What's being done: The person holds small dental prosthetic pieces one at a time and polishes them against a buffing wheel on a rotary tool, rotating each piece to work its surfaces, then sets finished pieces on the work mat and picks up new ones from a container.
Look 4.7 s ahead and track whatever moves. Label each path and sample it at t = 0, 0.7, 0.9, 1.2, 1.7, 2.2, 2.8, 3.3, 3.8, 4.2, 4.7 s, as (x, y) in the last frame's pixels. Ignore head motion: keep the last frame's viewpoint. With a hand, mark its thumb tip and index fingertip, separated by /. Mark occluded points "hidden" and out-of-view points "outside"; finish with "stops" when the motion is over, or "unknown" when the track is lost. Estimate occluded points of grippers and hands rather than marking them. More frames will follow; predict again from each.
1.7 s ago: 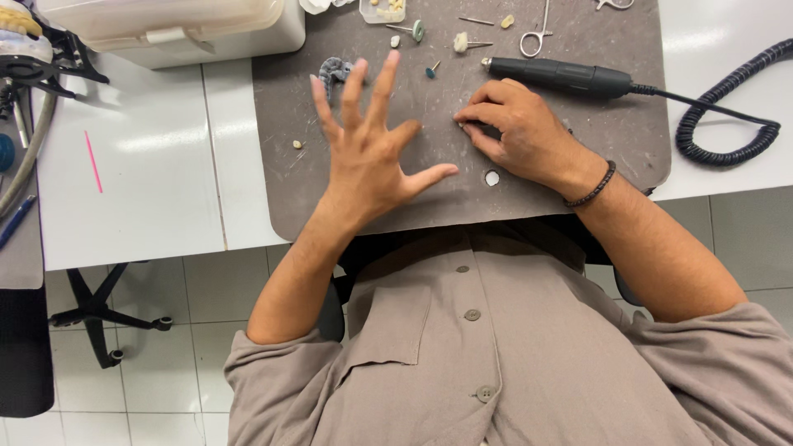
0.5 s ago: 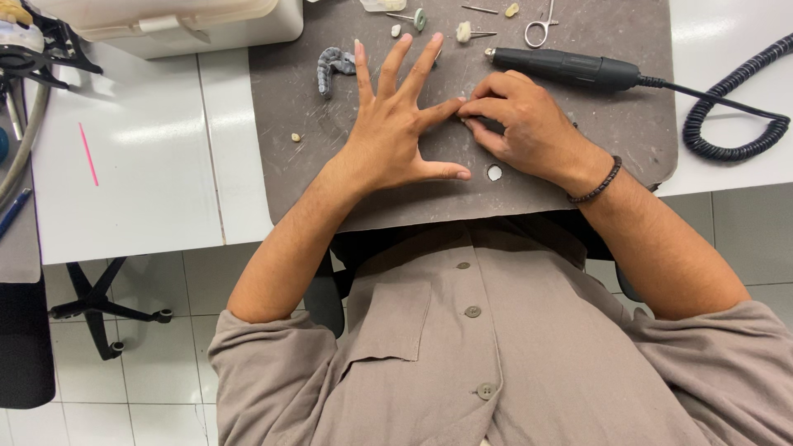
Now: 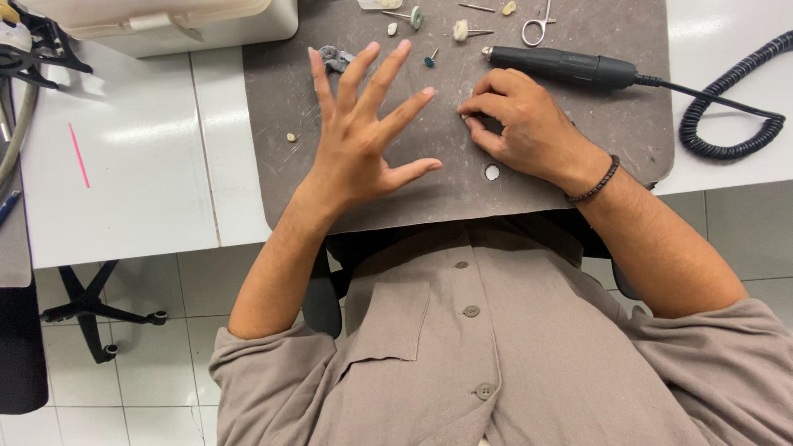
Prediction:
small yellowish tooth crown with dark spot: (463, 116) (466, 108) (465, 112) (449, 124) (329, 132) stops
small cream tooth crown: (291, 138) (291, 138) (291, 138) (299, 131) (301, 136) (328, 146) (394, 117) (454, 91) (452, 93) (445, 100) (425, 108)
left hand: (442, 166)/(434, 94) (308, 157)/(285, 125) (291, 151)/(283, 127) (303, 133)/(300, 125) (313, 132)/(305, 127) (337, 145)/(325, 145) (448, 102)/(449, 86) (453, 109)/(451, 91) (448, 108)/(453, 92) (446, 120)/(441, 101) (425, 124)/(421, 107)
right hand: (468, 123)/(464, 112) (472, 117)/(471, 104) (471, 119)/(469, 108) (453, 133)/(451, 119) (327, 138)/(325, 127) (373, 151)/(355, 128) (467, 80)/(461, 57) (474, 95)/(471, 80) (468, 100)/(465, 82) (462, 102)/(459, 91) (460, 110)/(457, 87)

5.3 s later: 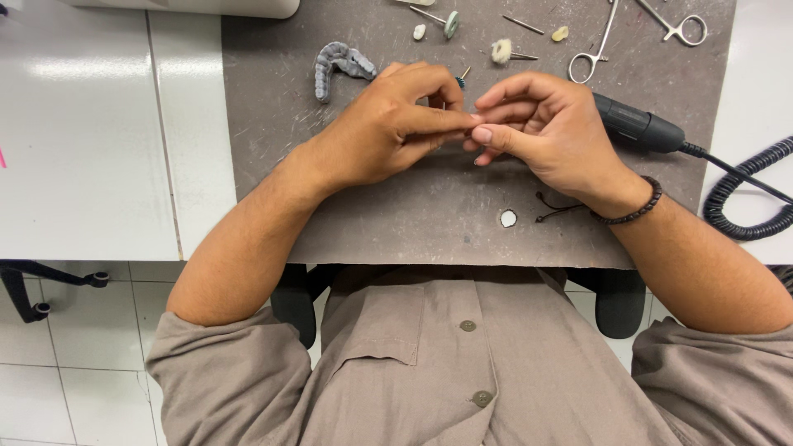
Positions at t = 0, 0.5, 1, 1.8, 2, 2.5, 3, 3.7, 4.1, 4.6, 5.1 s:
small cream tooth crown: (463, 124) (486, 123) (486, 124) (375, 114) (347, 112) (272, 105) stops
small white dental piece: (420, 31) (420, 31) (420, 31) (420, 31) (420, 31) (420, 31) (420, 31) (420, 31) (420, 31) (432, 6) outside
left hand: (452, 141)/(471, 129) (462, 113)/(473, 63) (448, 109)/(460, 68) (323, 108)/(322, 99) (283, 112)/(281, 108) (322, 152)/(323, 136) (264, 113)/(249, 84) outside (283, 2)/outside (258, 23)/(254, 1) outside
right hand: (484, 130)/(481, 108) (492, 127)/(487, 112) (491, 133)/(491, 117) (510, 130)/(495, 122) (513, 129)/(501, 129) (516, 118)/(505, 118) (501, 120)/(493, 121) (479, 178)/(476, 167) (531, 111)/(528, 78) (443, 56)/(443, 53) outside

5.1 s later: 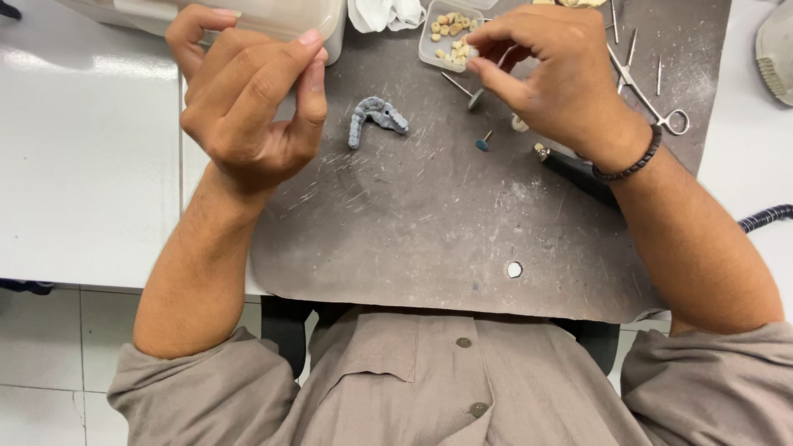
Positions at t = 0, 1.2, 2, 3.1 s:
small white dental piece: (472, 52) (421, 174) hidden (435, 148)
left hand: (306, 51)/(320, 40) (303, 58)/(316, 45) (350, 176)/(364, 154) (435, 157)/(431, 139)
right hand: (483, 58)/(481, 53) (471, 233)/(479, 208) (448, 241)/(444, 220) (476, 201)/(470, 177)

